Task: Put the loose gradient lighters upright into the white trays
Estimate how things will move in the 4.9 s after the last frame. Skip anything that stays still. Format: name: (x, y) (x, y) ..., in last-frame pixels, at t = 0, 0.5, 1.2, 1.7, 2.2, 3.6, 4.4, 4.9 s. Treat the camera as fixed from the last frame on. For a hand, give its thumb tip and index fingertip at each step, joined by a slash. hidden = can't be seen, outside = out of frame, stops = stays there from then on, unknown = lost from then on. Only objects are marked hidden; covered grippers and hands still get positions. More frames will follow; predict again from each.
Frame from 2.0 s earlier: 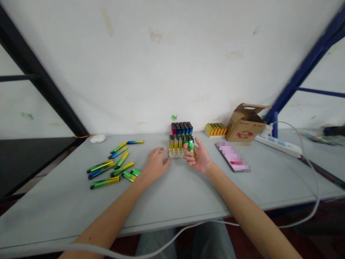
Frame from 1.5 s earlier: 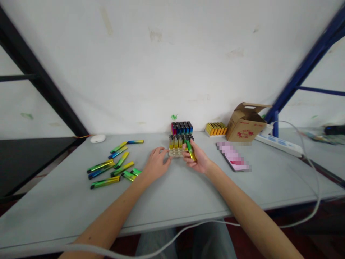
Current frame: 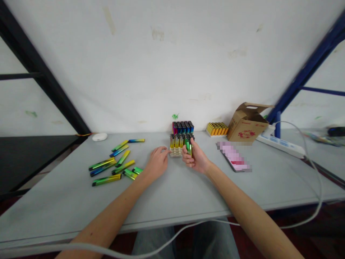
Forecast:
right hand: (189, 136)/(188, 151) (190, 138)/(191, 151) (187, 139)/(182, 149) (192, 139)/(195, 152) (190, 141)/(192, 150) (187, 143)/(185, 140) (185, 149)/(182, 142) (184, 144)/(182, 141)

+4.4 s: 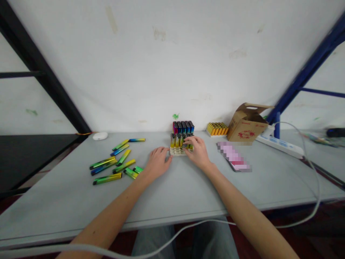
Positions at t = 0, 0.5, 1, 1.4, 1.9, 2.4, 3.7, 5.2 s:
green-yellow gradient lighter: (189, 146) (188, 144) (183, 142) stops
green-yellow gradient lighter: (124, 166) (124, 166) (124, 166) (124, 166) (141, 157) (155, 154) (187, 149) (195, 145)
left hand: (171, 156)/(171, 152) (171, 156)/(171, 152) (171, 156)/(171, 152) (161, 155)/(155, 149) (164, 156)/(165, 147) (153, 155)/(154, 154) (172, 153)/(174, 149) (172, 160)/(173, 154)
right hand: (185, 149)/(182, 142) (185, 144)/(182, 141) (188, 144)/(183, 136) (188, 146)/(186, 138) (187, 147)/(186, 138) (188, 147)/(187, 137) (186, 142)/(183, 151) (194, 138)/(197, 150)

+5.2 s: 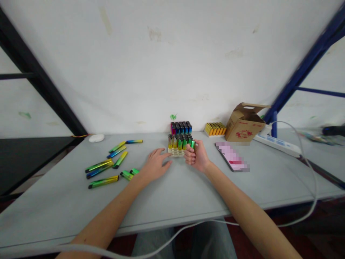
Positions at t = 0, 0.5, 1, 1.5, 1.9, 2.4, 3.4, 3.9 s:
green-yellow gradient lighter: (192, 146) (188, 147) (188, 149) (184, 149) (186, 148) (182, 149) (179, 145) (176, 144)
left hand: (170, 161)/(171, 155) (170, 161)/(171, 155) (170, 161)/(171, 155) (169, 161)/(173, 154) (169, 161)/(176, 158) (165, 163)/(179, 157) (169, 160)/(173, 157) (169, 162)/(173, 157)
right hand: (191, 139)/(194, 150) (187, 142)/(189, 151) (187, 141)/(187, 153) (185, 142)/(181, 146) (183, 150)/(179, 146) (179, 151)/(177, 148) (181, 147)/(177, 143) (180, 143)/(177, 140)

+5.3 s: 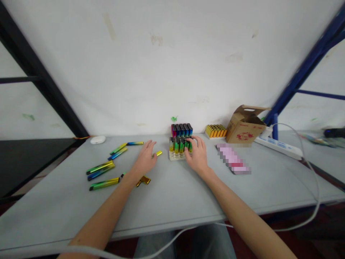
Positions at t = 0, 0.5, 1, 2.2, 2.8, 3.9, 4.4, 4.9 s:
green-yellow gradient lighter: (156, 155) (157, 156) (160, 151) (186, 148) (191, 148) (185, 152) (185, 148) (178, 148)
left hand: (154, 153)/(155, 143) (152, 161)/(155, 158) (160, 150)/(160, 143) (168, 155)/(168, 153) (170, 161)/(170, 156) (170, 162)/(171, 156) (173, 167)/(179, 158) (176, 170)/(180, 158)
right hand: (187, 149)/(186, 140) (187, 148)/(186, 141) (186, 149)/(183, 142) (188, 139)/(188, 155) (189, 142)/(193, 154) (183, 146)/(180, 148) (180, 150)/(179, 145) (177, 150)/(175, 147)

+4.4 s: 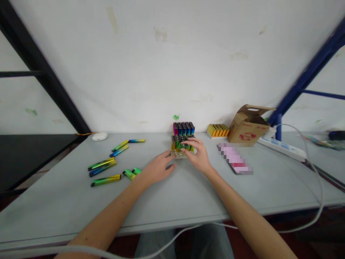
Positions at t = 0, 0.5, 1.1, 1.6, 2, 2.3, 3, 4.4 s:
green-yellow gradient lighter: (187, 147) (179, 147) (177, 144) stops
green-gold gradient lighter: (137, 171) (137, 171) (137, 171) (137, 171) (153, 169) (175, 164) (192, 144) (195, 146)
left hand: (174, 166)/(180, 157) (177, 168)/(182, 157) (176, 169)/(179, 156) (156, 147)/(156, 148) (156, 147)/(156, 148) (160, 149)/(160, 150) (164, 153)/(165, 154) (169, 156)/(170, 160)
right hand: (182, 148)/(181, 144) (178, 149)/(176, 145) (181, 148)/(177, 136) (171, 166)/(165, 161) (160, 184)/(154, 176) (172, 166)/(171, 161) (192, 137)/(190, 141) (194, 139)/(196, 151)

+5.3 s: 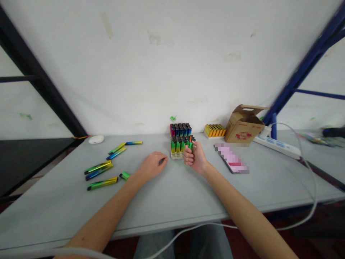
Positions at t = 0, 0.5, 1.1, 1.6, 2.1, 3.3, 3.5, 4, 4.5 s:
green-gold gradient lighter: (126, 176) (126, 176) (126, 176) (126, 176) (126, 176) (126, 176) (126, 176) (135, 168) (168, 160)
left hand: (167, 159)/(168, 162) (169, 161)/(172, 155) (171, 166)/(173, 157) (171, 165)/(174, 157) (170, 165)/(173, 157) (158, 154)/(158, 157) (152, 154)/(152, 156) (155, 178)/(149, 161) (162, 155)/(165, 143)
right hand: (190, 140)/(191, 151) (193, 138)/(190, 140) (193, 149)/(191, 144) (195, 148)/(194, 142) (196, 145)/(196, 140) (189, 154)/(195, 158) (184, 160)/(190, 165) stops

